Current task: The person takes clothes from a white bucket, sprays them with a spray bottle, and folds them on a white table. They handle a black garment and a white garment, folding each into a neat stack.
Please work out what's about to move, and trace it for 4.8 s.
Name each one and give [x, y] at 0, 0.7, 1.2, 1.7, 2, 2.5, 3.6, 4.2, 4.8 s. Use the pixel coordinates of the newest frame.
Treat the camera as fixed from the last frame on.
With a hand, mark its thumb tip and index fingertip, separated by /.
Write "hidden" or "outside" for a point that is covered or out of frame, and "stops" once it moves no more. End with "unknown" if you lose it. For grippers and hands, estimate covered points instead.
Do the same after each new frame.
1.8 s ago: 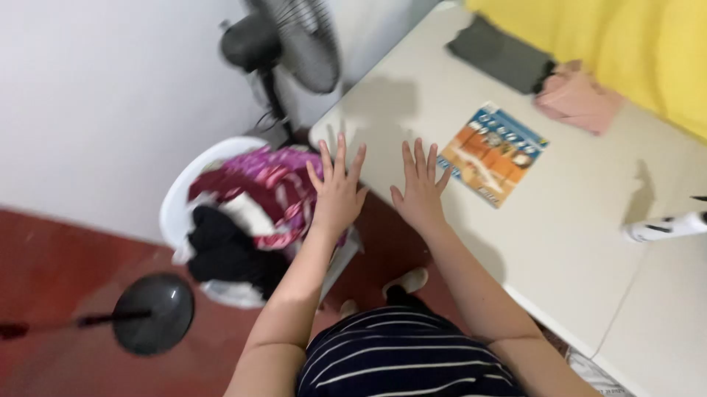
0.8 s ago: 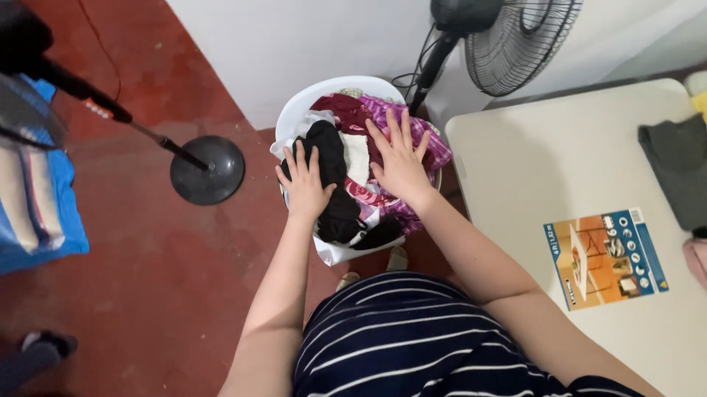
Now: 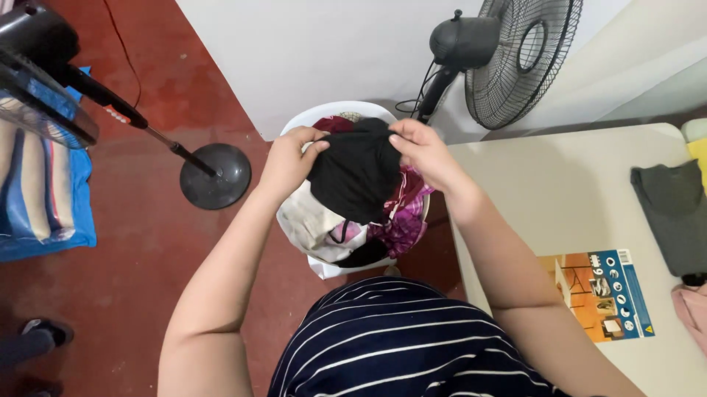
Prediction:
black top with drawstrings: [355, 171] [387, 184] [584, 169] outside outside outside outside outside outside
left hand: [329, 142]/[327, 138] [397, 111]/[399, 111] [475, 107]/[487, 106] [681, 88]/[706, 85] outside outside [678, 215]/outside outside outside
right hand: [390, 138]/[386, 133] [425, 168]/[428, 158] [670, 188]/outside outside outside outside outside outside [670, 321]/[681, 325]

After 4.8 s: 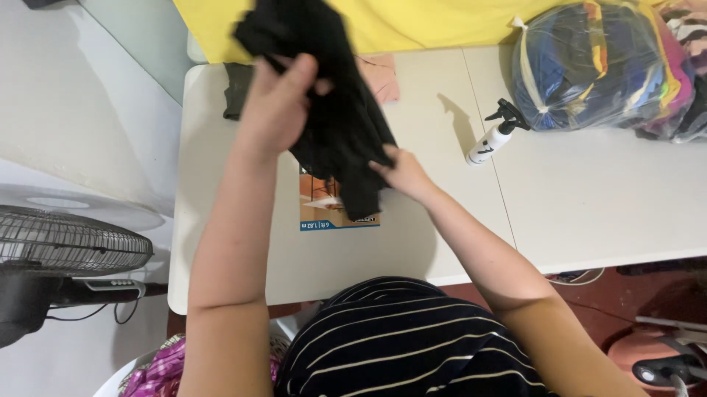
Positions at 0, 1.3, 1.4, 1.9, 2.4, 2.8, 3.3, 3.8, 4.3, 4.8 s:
black top with drawstrings: [334, 110] [383, 165] [379, 169] [364, 146] [367, 156] [372, 193] [364, 157] [367, 153] [368, 159] [363, 161]
white spray bottle with black trigger: [493, 139] [493, 139] [493, 139] [493, 139] [493, 139] [493, 139] [493, 139] [493, 139] [493, 139] [453, 146]
left hand: [311, 64]/[306, 44] [393, 155]/[380, 165] [375, 138]/[371, 141] [266, 104]/[268, 107] [242, 103]/[246, 115] [257, 142]/[256, 144] [331, 208]/[315, 206] [331, 181]/[321, 183] [346, 204]/[324, 188] [348, 208]/[337, 198]
right hand: [370, 165]/[374, 155] [393, 136]/[395, 108] [389, 153]/[403, 125] [448, 155]/[441, 135] [498, 155]/[494, 139] [516, 138]/[490, 114] [413, 205]/[424, 189] [418, 212]/[415, 202] [479, 166]/[513, 155] [453, 156]/[457, 140]

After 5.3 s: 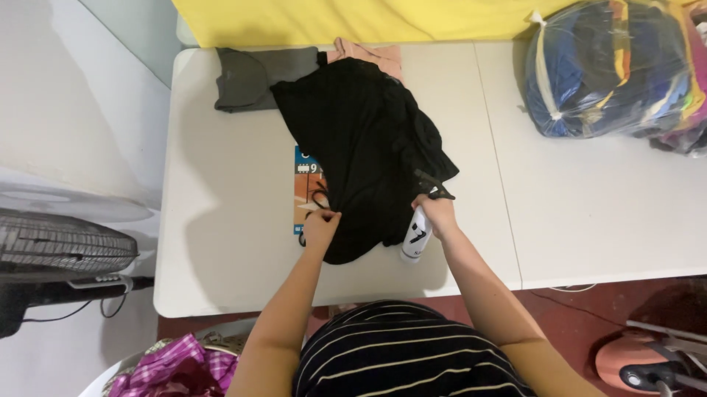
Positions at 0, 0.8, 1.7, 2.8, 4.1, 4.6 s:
black top with drawstrings: [362, 157] [360, 179] [363, 179] [335, 188] [349, 180] [349, 183]
white spray bottle with black trigger: [421, 223] [410, 231] [405, 227] [427, 215] [425, 203] [427, 225]
left hand: [339, 214]/[334, 215] [333, 213]/[321, 198] [332, 186]/[321, 179] [355, 178]/[356, 170] [382, 165]/[386, 153] [349, 221]/[351, 212]
right hand: [414, 207]/[416, 204] [394, 203]/[393, 193] [379, 201]/[383, 196] [400, 187]/[412, 185] [397, 191]/[408, 186] [395, 202]/[403, 194]

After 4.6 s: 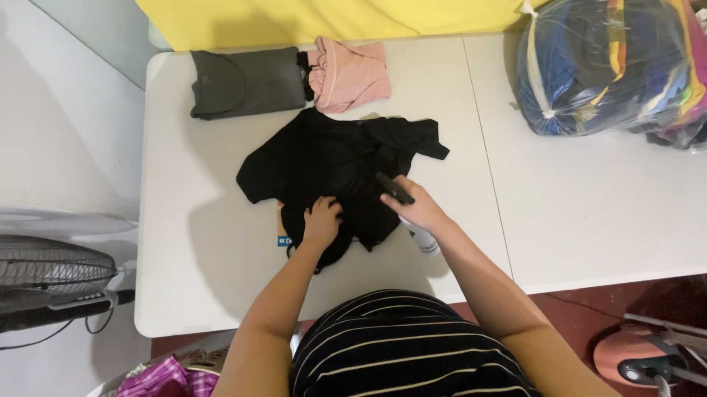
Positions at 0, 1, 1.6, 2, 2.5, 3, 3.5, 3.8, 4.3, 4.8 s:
black top with drawstrings: [337, 182] [356, 184] [348, 207] [349, 209] [362, 214] [368, 222] [374, 229] [362, 199] [326, 161] [332, 151]
white spray bottle with black trigger: [414, 222] [451, 199] [410, 242] [410, 236] [423, 230] [448, 170] [454, 133] stops
left hand: [339, 220]/[340, 211] [270, 142]/[302, 143] [292, 162]/[292, 163] [313, 169]/[309, 157] [321, 173]/[332, 180] [344, 159]/[325, 168] [380, 193]/[357, 198] [328, 173]/[327, 148] [264, 148]/[249, 125] [110, 132]/[124, 113]
right hand: [383, 199]/[391, 190] [418, 146]/[428, 108] [386, 222]/[383, 199] [387, 210]/[380, 185] [397, 202]/[395, 176] [442, 152]/[464, 129] [375, 191]/[360, 159] [400, 154]/[391, 150] [432, 136]/[441, 119] [514, 138]/[527, 142]

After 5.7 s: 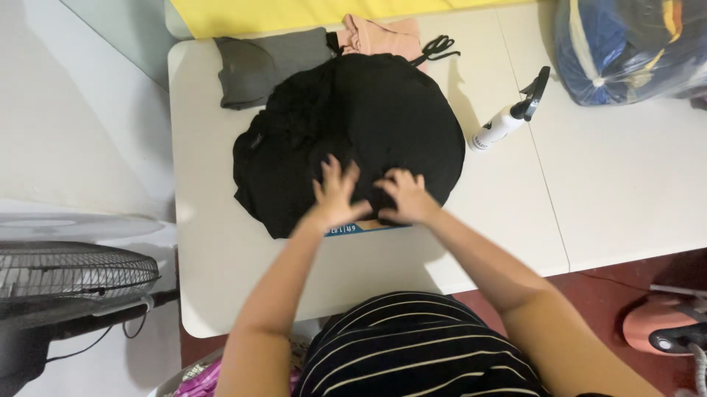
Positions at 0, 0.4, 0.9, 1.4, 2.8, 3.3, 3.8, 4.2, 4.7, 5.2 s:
black top with drawstrings: [348, 141] [351, 137] [364, 166] [355, 87] [355, 143] [359, 157] [365, 159] [369, 159] [368, 161] [372, 155]
left hand: [371, 208]/[355, 164] [319, 199]/[321, 204] [265, 215]/[271, 198] [155, 82]/[163, 46] [267, 184]/[256, 189] [248, 226]/[223, 211] [322, 207]/[318, 188] [269, 154]/[257, 137] [276, 163]/[265, 150] [263, 222]/[270, 225]
right hand: [381, 217]/[378, 186] [415, 187]/[405, 179] [462, 204]/[455, 198] [560, 83]/[547, 70] [460, 178]/[455, 152] [482, 179]/[476, 161] [427, 187]/[425, 166] [360, 164]/[352, 160] [348, 163]/[342, 154] [371, 198]/[362, 195]

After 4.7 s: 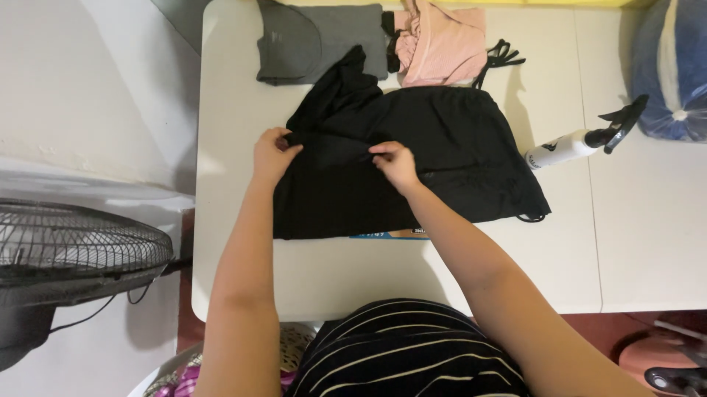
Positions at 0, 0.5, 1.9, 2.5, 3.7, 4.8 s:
black top with drawstrings: [400, 160] [406, 155] [382, 164] [397, 184] [399, 196] [404, 193]
left hand: [300, 148]/[290, 133] [279, 211]/[286, 215] [316, 107]/[292, 90] [286, 191]/[294, 178] [286, 196]/[279, 189] [289, 187]/[285, 163]
right hand: [376, 158]/[372, 148] [397, 200]/[387, 197] [467, 119]/[459, 99] [494, 189]/[490, 169] [349, 211]/[350, 199] [385, 167]/[385, 165]

